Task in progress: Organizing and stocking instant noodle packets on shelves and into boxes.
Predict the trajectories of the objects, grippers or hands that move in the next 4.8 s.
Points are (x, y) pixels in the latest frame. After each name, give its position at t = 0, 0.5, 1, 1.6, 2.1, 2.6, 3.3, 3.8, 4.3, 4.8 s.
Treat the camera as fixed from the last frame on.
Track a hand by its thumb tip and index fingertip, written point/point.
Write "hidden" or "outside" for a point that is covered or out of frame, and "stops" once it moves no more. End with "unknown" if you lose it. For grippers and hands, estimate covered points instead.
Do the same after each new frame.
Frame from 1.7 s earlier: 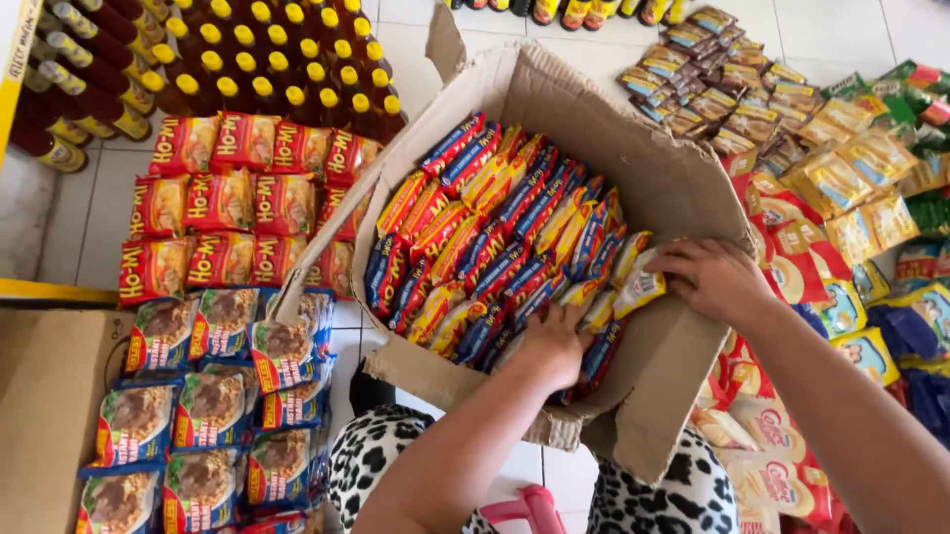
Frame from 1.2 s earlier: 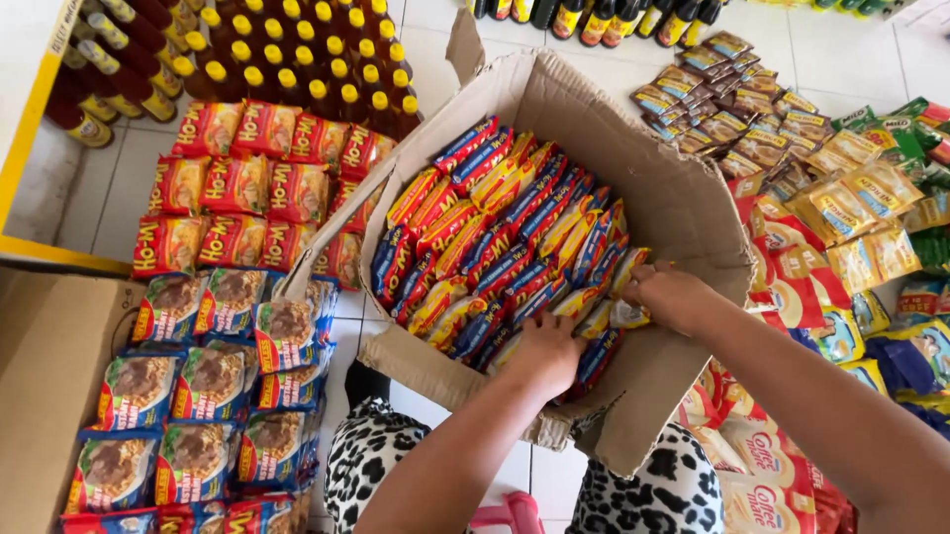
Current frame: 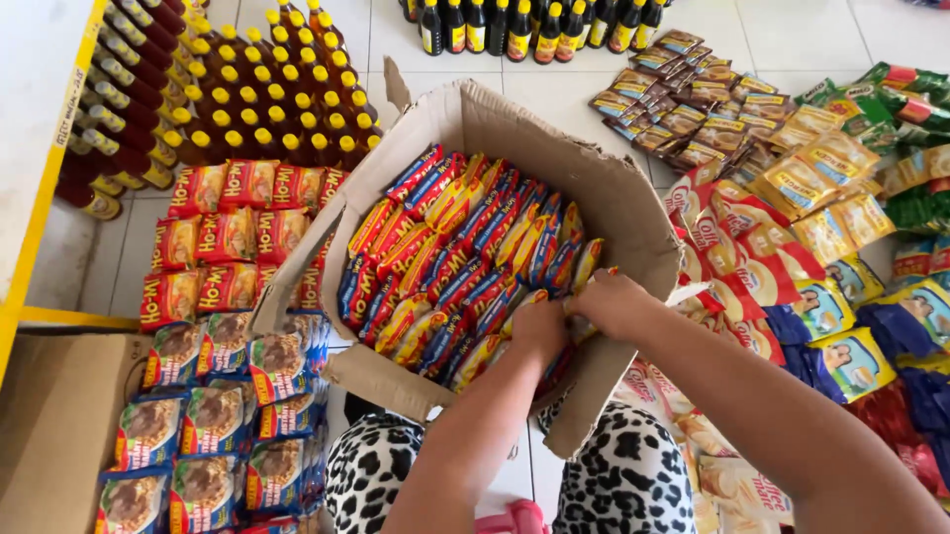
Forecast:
open cardboard box: (482, 260) (482, 260) (459, 295) (383, 292) (359, 308) (361, 276) (335, 248) stops
red Ho-Mi noodle packets: (282, 234) (282, 234) (282, 234) (282, 234) (282, 234) (282, 234) (290, 221) (163, 228) (98, 280) (100, 299)
left hand: (562, 322)/(558, 322) (553, 327)/(554, 327) (347, 304)/(345, 298) (303, 318)/(267, 276) (296, 339)/(299, 309) (291, 287)/(307, 277) (113, 303)/(133, 291) (73, 283)/(122, 314) (24, 294)/(40, 290) (11, 321)/(17, 324)
right hand: (593, 319)/(580, 316) (590, 308)/(566, 294) (429, 291)/(443, 279) (264, 266)/(282, 247) (320, 263)/(322, 271) (139, 231)/(132, 232) (233, 252)/(247, 264) (176, 243)/(177, 234) (93, 295)/(73, 282) (273, 264)/(275, 263)

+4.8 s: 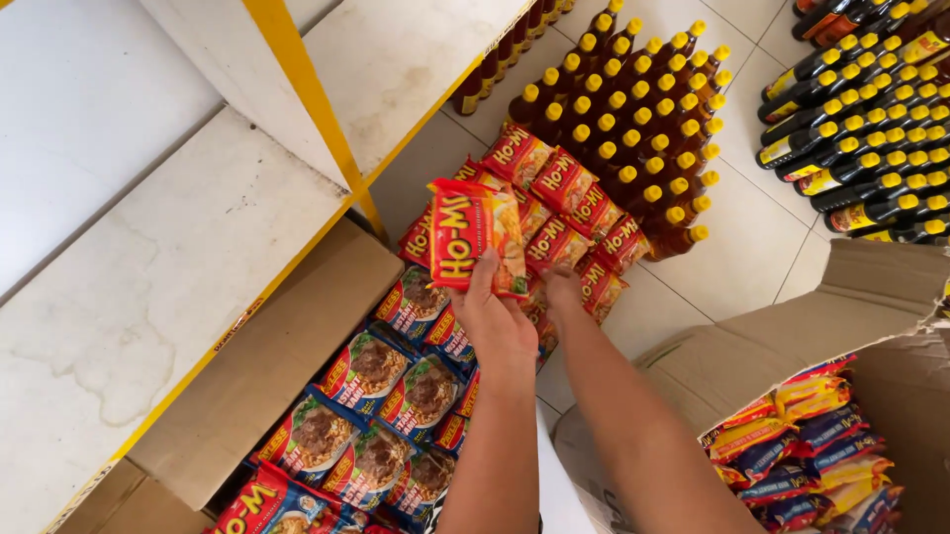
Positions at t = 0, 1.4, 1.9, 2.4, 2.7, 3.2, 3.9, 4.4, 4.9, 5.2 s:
red Ho-Mi noodle packets: (477, 237) (579, 218) (800, 340) (863, 402) (883, 446) (860, 491) (852, 381) (812, 365) (804, 362) (805, 368)
left hand: (486, 253)/(466, 244) (539, 246)/(524, 214) (836, 452)/(758, 300) (889, 461)/(880, 378) (885, 479)/(908, 420) (836, 494)/(863, 458) (783, 449)/(804, 402) (774, 437)/(790, 397) (820, 432)/(829, 398) (799, 399)/(802, 375)
right hand: (544, 272)/(545, 272) (604, 278)/(642, 226) (745, 387)/(830, 367) (818, 463)/(854, 452) (899, 492)/outside outside/(933, 480) (847, 414)/(901, 402) (808, 399)/(839, 380) (809, 387)/(816, 375) (832, 392)/(842, 381)

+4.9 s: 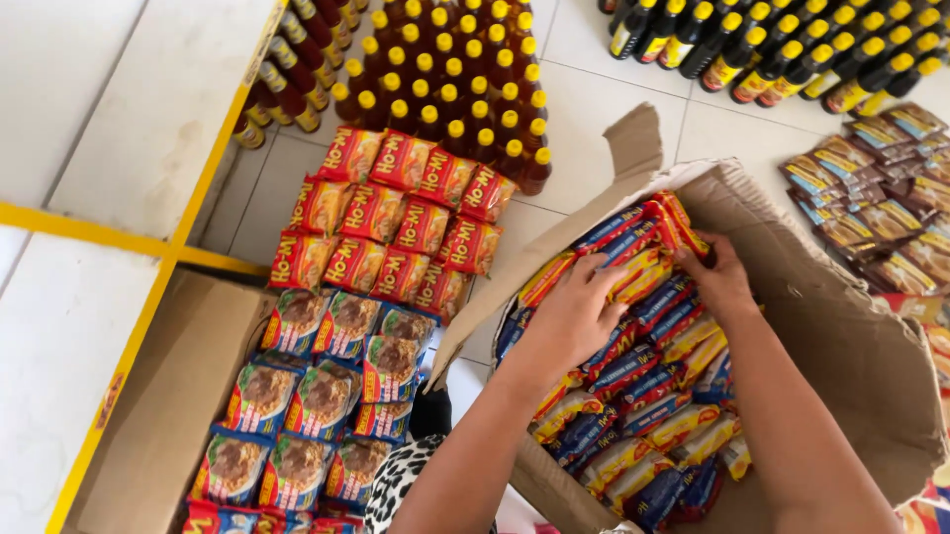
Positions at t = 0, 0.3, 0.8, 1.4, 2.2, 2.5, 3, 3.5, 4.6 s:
red Ho-Mi noodle packets: (675, 225) (676, 233) (691, 225) (710, 216) stops
blue Payless noodle packets: hidden hidden (329, 414) hidden hidden (384, 337) (255, 314) (189, 319) (209, 301)
left hand: (620, 309)/(618, 272) (558, 291)/(554, 267) (416, 284)/(417, 276) (243, 324)/(263, 313) (218, 332)/(248, 311) (211, 330)/(241, 306) (251, 300)/(211, 294) (211, 313)/(207, 306) (191, 305)/(205, 278)
right hand: (677, 251)/(689, 234) (696, 248)/(712, 230) (520, 250)/(525, 231) (377, 308)/(366, 294) (381, 349)/(382, 331) (380, 366)/(383, 351) (364, 278)/(363, 273) (420, 353)/(429, 359) (328, 301)/(337, 297)

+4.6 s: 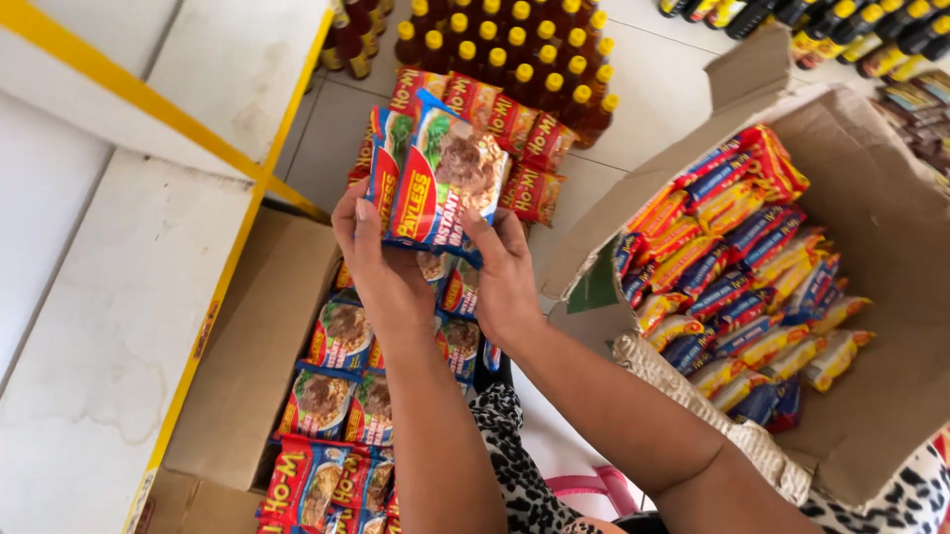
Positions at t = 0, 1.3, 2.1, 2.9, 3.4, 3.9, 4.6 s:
blue Payless noodle packets: (441, 178) (911, 234) (825, 232) (862, 221) stops
blue Payless noodle packets: (479, 294) (479, 294) (479, 294) (479, 294) (479, 294) (476, 287) (471, 275)
left hand: (364, 206)/(360, 186) (785, 268)/(768, 226) (764, 258)/(752, 220) (740, 280)/(717, 251) (558, 254)/(570, 249) (474, 270)/(497, 264) (408, 271)/(408, 259)
right hand: (473, 217)/(474, 217) (901, 282)/outside (829, 271)/(861, 218) (790, 293)/(817, 247) (513, 356)/(511, 346) (532, 278)/(539, 271) (476, 311)/(481, 281)

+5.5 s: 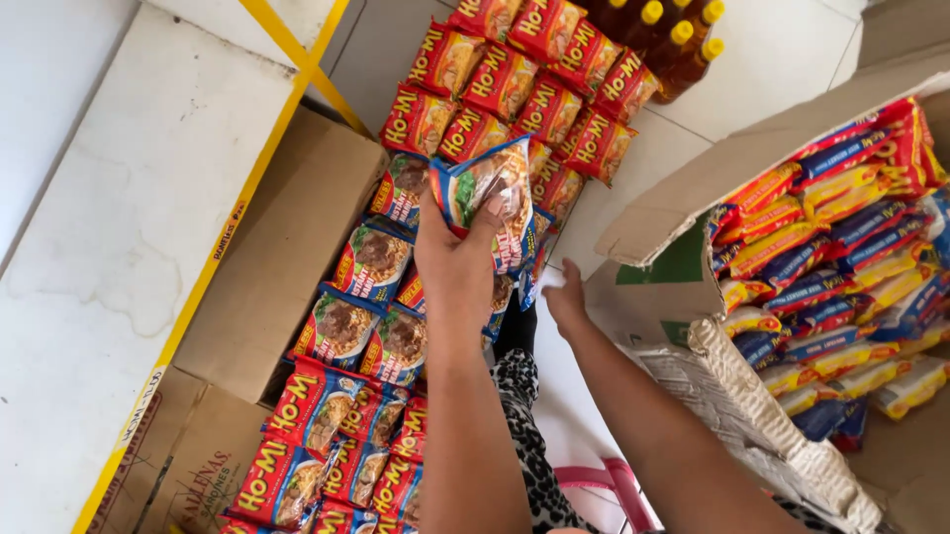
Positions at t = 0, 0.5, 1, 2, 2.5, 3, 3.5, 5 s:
blue Payless noodle packets: (487, 200) (474, 197) (448, 191) (570, 237) (763, 292) outside outside outside
left hand: (502, 197)/(473, 167) (431, 186)/(420, 182) (411, 181)/(392, 186) (506, 230)/(519, 185) (767, 359)/(746, 254) (907, 440)/outside outside (908, 395)/(899, 339)
right hand: (550, 284)/(566, 256) (545, 265)/(543, 275) (539, 262)/(569, 251) (615, 300)/(636, 249) (767, 366)/(818, 324) (915, 462)/outside outside outside

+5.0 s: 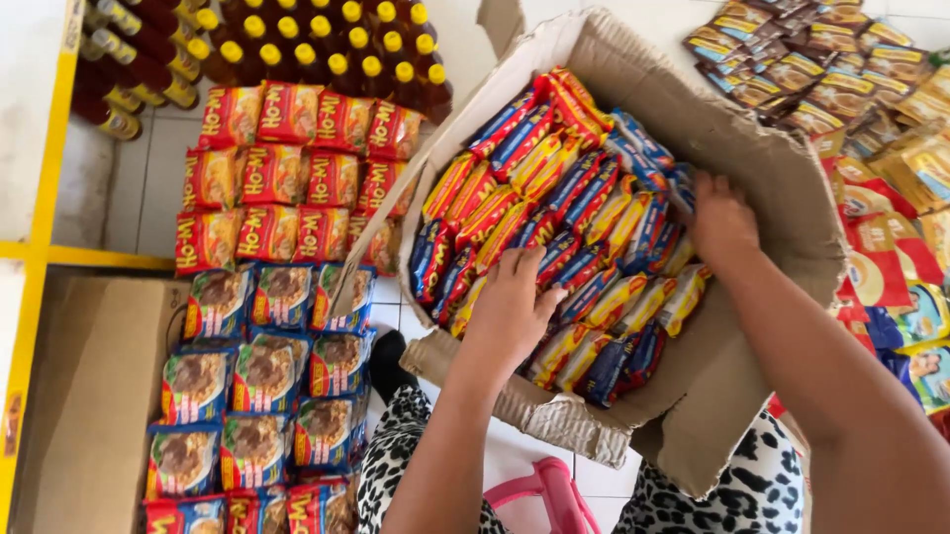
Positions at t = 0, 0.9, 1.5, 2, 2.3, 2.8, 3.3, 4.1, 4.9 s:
open cardboard box: (609, 252) (609, 252) (599, 221) (529, 269) (504, 270) stops
blue Payless noodle packets: (683, 193) (681, 212) (681, 212) hidden hidden hidden hidden hidden hidden
red and blue Ho-Mi noodle packet: (186, 518) (186, 518) (186, 518) (186, 518) (186, 518) (205, 502) (219, 502) (221, 323) (193, 368)
left hand: (562, 294)/(541, 250) (532, 328)/(513, 286) (399, 293)/(404, 288) (334, 331)/(341, 325) (176, 408)/(201, 398) (122, 416)/(138, 405) (118, 415)/(133, 408) (168, 404)/(137, 385) (42, 457)/(64, 421)
right hand: (682, 217)/(699, 177) (654, 275)/(647, 263) (499, 369)/(486, 320) (457, 416)/(434, 384) (340, 459)/(328, 440) (202, 521)/(219, 516) (211, 522)/(215, 511) (228, 350)/(209, 340) (315, 372)/(322, 369)

